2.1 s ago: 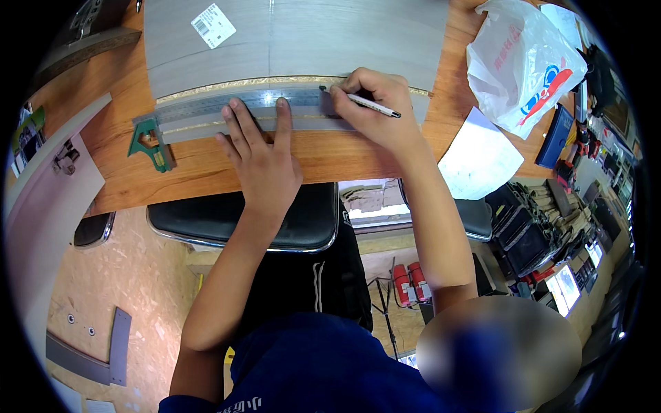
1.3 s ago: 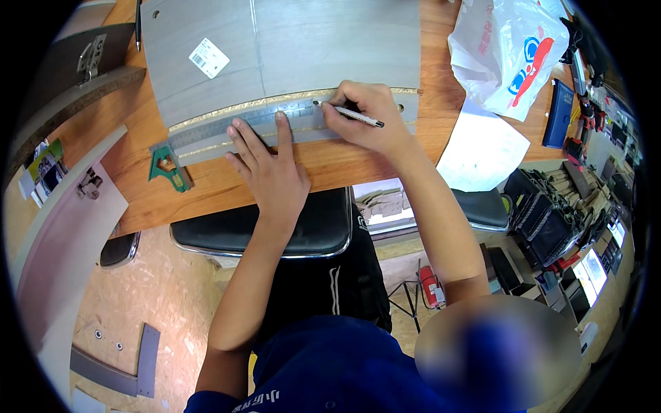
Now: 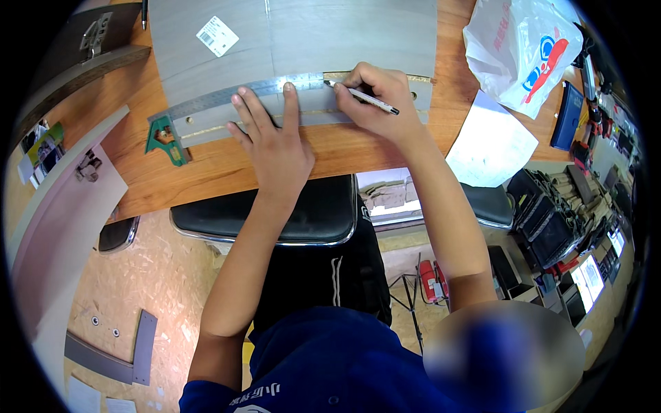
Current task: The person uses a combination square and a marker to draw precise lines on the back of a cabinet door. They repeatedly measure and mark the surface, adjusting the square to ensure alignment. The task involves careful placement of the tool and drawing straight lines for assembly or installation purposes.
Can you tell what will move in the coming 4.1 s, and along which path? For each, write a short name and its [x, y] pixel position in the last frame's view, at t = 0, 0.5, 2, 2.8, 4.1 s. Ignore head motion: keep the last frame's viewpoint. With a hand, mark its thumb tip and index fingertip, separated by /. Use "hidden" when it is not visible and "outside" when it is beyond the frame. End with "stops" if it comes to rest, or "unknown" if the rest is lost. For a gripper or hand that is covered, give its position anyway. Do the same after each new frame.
combination square with green head and steel ruler: [227, 96] [224, 91] [227, 94] [244, 88] [233, 93]
white marker pen with black tip: [364, 96] [363, 97] [349, 106] [345, 95] [359, 95]
left hand: [291, 131]/[290, 84] [287, 127]/[289, 82] [169, 123]/[154, 111] [245, 99]/[236, 72] [304, 109]/[317, 74]
right hand: [336, 90]/[356, 92] [336, 89]/[354, 93] [329, 98]/[321, 82] [337, 91]/[323, 75] [334, 91]/[349, 91]

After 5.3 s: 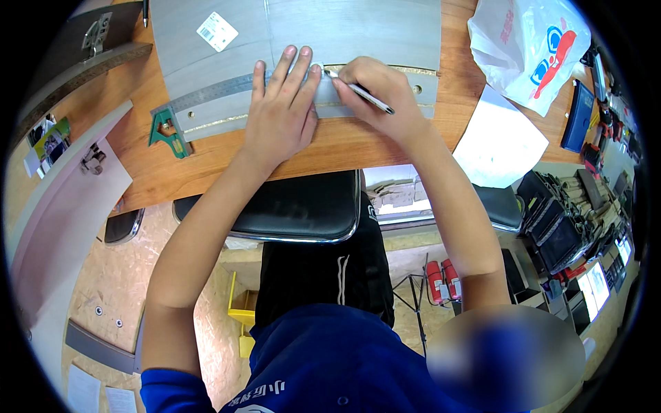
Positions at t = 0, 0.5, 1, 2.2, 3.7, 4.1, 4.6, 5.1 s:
combination square with green head and steel ruler: [229, 87] [227, 87] [226, 94] [240, 94] [309, 87] [311, 77] [310, 73] [319, 61]
white marker pen with black tip: [360, 92] [360, 95] [380, 79] [370, 108] [342, 129] [379, 159] [371, 164] [374, 152]
left hand: [306, 104]/[318, 67] [306, 105]/[317, 69] [314, 122]/[319, 87] [187, 126]/[161, 104] [324, 161]/[323, 167] [327, 155]/[326, 157] [322, 151]/[324, 154] [318, 131]/[323, 138]
right hand: [335, 89]/[350, 87] [337, 89]/[348, 86] [362, 68]/[354, 53] [347, 93]/[360, 97] [328, 137]/[322, 112] [353, 163]/[352, 141] [344, 169]/[347, 143] [343, 157]/[348, 131]

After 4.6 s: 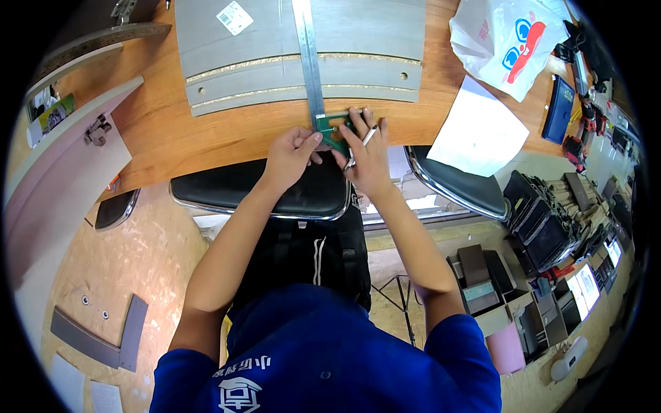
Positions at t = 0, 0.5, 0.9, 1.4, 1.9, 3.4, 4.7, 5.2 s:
combination square with green head and steel ruler: [310, 64] [319, 53] [318, 54] [316, 53] [310, 70] [319, 111] [245, 43] [237, 47]
white marker pen with black tip: [362, 146] [365, 134] [355, 126] [345, 125] [351, 141] [348, 182] [301, 75] [285, 78]
left hand: [317, 134]/[318, 139] [314, 115]/[318, 122] [315, 113]/[318, 122] [312, 118]/[313, 125] [315, 146]/[314, 144] [317, 115]/[319, 120] [207, 70]/[202, 58] [205, 91]/[198, 70]
right hand: [337, 151]/[341, 125] [336, 139]/[342, 114] [331, 133]/[332, 108] [329, 135]/[321, 110] [330, 154]/[329, 125] [329, 191]/[331, 170] [286, 86]/[282, 62] [276, 88]/[271, 68]

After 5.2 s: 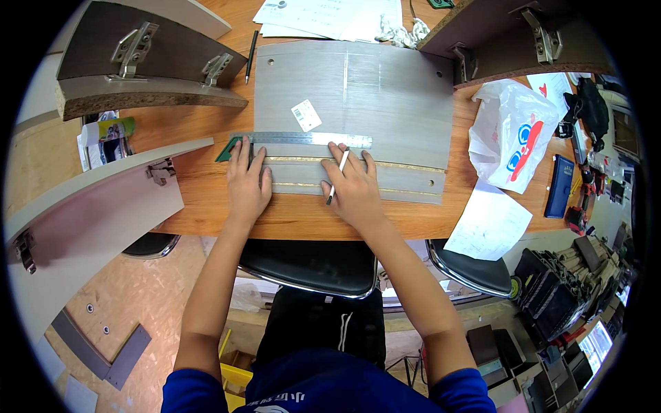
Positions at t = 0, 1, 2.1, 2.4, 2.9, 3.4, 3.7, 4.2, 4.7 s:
combination square with green head and steel ruler: [299, 138] [306, 139] [296, 147] [290, 149] [293, 150] [297, 150] stops
white marker pen with black tip: [338, 176] [381, 167] [384, 180] [380, 185] [381, 187] [384, 187] [380, 183] [380, 182] [388, 127]
left hand: [266, 170]/[262, 149] [282, 172]/[278, 152] [334, 181]/[328, 151] [334, 182]/[326, 154] [334, 184]/[325, 156] [349, 187]/[336, 154] [349, 186]/[339, 155] [350, 190]/[342, 160] [355, 196]/[343, 163]
right hand: [329, 182]/[328, 165] [371, 168]/[367, 154] [370, 179]/[368, 169] [367, 185]/[365, 172] [369, 188]/[366, 175] [372, 185]/[368, 173] [370, 182]/[366, 171] [369, 182]/[368, 174] [369, 131]/[368, 110]

